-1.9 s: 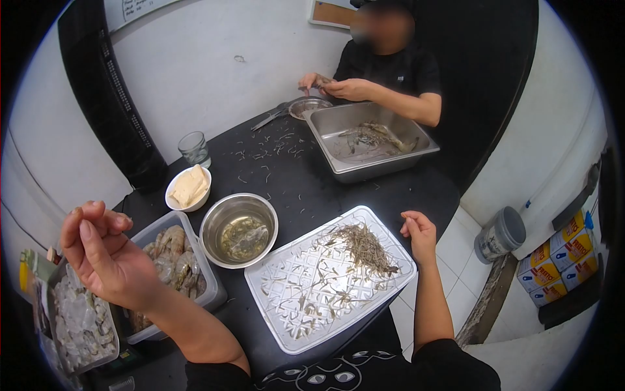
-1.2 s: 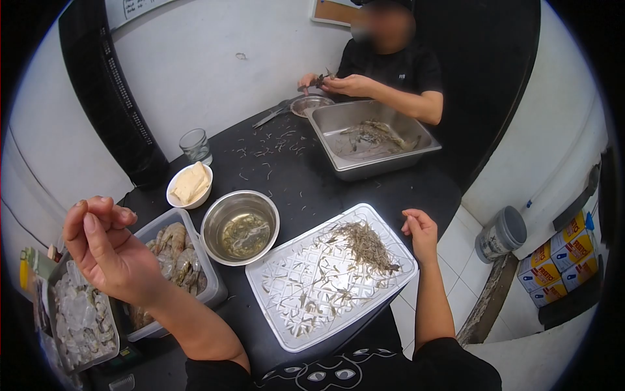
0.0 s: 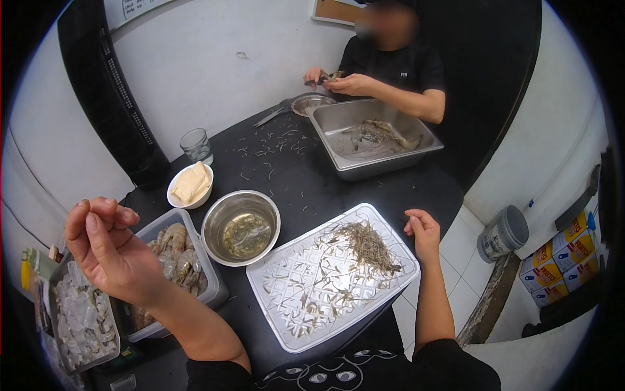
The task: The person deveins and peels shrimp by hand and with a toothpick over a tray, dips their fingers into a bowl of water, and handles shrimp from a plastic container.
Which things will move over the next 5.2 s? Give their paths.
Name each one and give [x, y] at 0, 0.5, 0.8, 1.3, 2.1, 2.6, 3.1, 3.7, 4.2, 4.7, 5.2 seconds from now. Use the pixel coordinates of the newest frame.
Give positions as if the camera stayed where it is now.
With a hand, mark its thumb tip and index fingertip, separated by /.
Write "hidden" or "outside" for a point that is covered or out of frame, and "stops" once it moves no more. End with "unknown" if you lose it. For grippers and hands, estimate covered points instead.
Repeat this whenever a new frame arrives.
raw grey shrimp: hidden hidden hidden hidden [306, 273] [308, 260] [300, 244] [322, 268] [322, 263] [305, 263] [312, 278]
left hand: [90, 224]/[85, 201] [92, 223]/[85, 201] [86, 227]/[82, 204] [96, 209]/[89, 195] [210, 198]/[220, 192] [299, 269]/[304, 253] [298, 250]/[298, 236] [319, 269]/[327, 257] [310, 270]/[312, 252] [286, 245]/[309, 241] [329, 285]/[323, 257]
right hand: [412, 217]/[406, 213] [411, 217]/[406, 213] [410, 216]/[405, 212] [411, 217]/[404, 213] [419, 215]/[414, 210] [418, 215]/[413, 210] [418, 215]/[413, 211] [347, 281]/[341, 281] [338, 282]/[332, 279] [334, 290]/[325, 284] [345, 282]/[337, 275]

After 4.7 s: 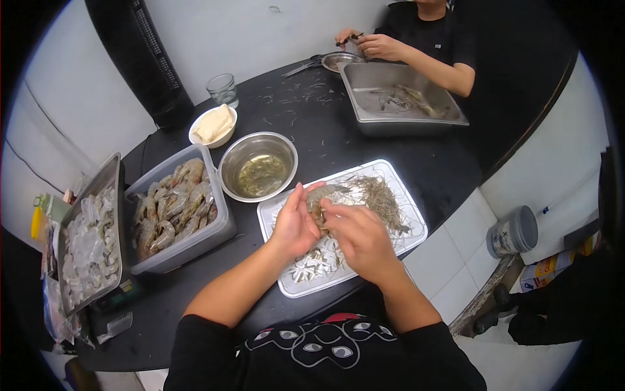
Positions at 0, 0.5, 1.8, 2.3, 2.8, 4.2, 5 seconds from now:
raw grey shrimp: [316, 201] [321, 215] [314, 228] [313, 229] [313, 225] [315, 218] [298, 201]
wooden toothpick: hidden [340, 214] [327, 222] [324, 221] [323, 216] [333, 205] [357, 146]
left hand: [300, 185]/[323, 185] [336, 224]/[335, 198] [336, 224]/[329, 222] [335, 223]/[326, 222] [332, 219]/[324, 220] [333, 215]/[330, 211] [316, 196]/[311, 192]
right hand: [340, 233]/[332, 224] [352, 224]/[345, 216] [346, 236]/[335, 222] [343, 236]/[332, 222] [337, 229]/[328, 213] [341, 203]/[332, 196] [367, 145]/[358, 140]

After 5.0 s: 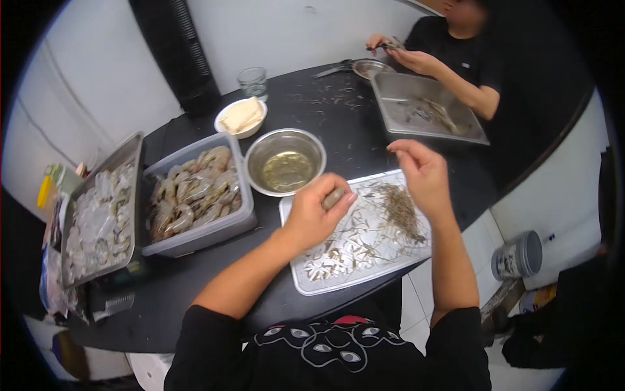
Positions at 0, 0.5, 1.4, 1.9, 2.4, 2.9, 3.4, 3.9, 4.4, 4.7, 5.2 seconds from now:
wooden toothpick: [393, 152] [283, 132] hidden hidden hidden hidden hidden hidden hidden hidden hidden
left hand: [350, 196]/[345, 192] [196, 156]/[176, 139] [191, 186]/[187, 177] [179, 177]/[179, 171] [182, 191]/[183, 168] [192, 185]/[188, 166] [186, 197]/[181, 188] [188, 179]/[178, 183] [156, 156]/[159, 147] [183, 171]/[187, 160] [163, 171]/[166, 164]
right hand: [401, 153]/[394, 147] [292, 131]/[285, 130] [310, 151]/[306, 152] [299, 159]/[302, 157] [296, 157]/[298, 154] [308, 161]/[299, 155] [415, 185]/[406, 175] [441, 188]/[435, 177] [450, 192]/[445, 182] stops

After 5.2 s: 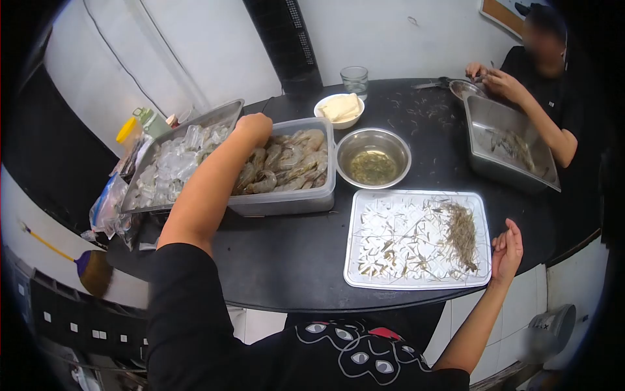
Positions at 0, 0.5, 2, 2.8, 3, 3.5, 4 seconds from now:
left hand: [256, 139]/[260, 134] [257, 143]/[262, 138] [255, 142]/[256, 137] [247, 148]/[246, 148] [252, 147]/[249, 148] [255, 146]/[252, 146] [249, 154]/[251, 155]

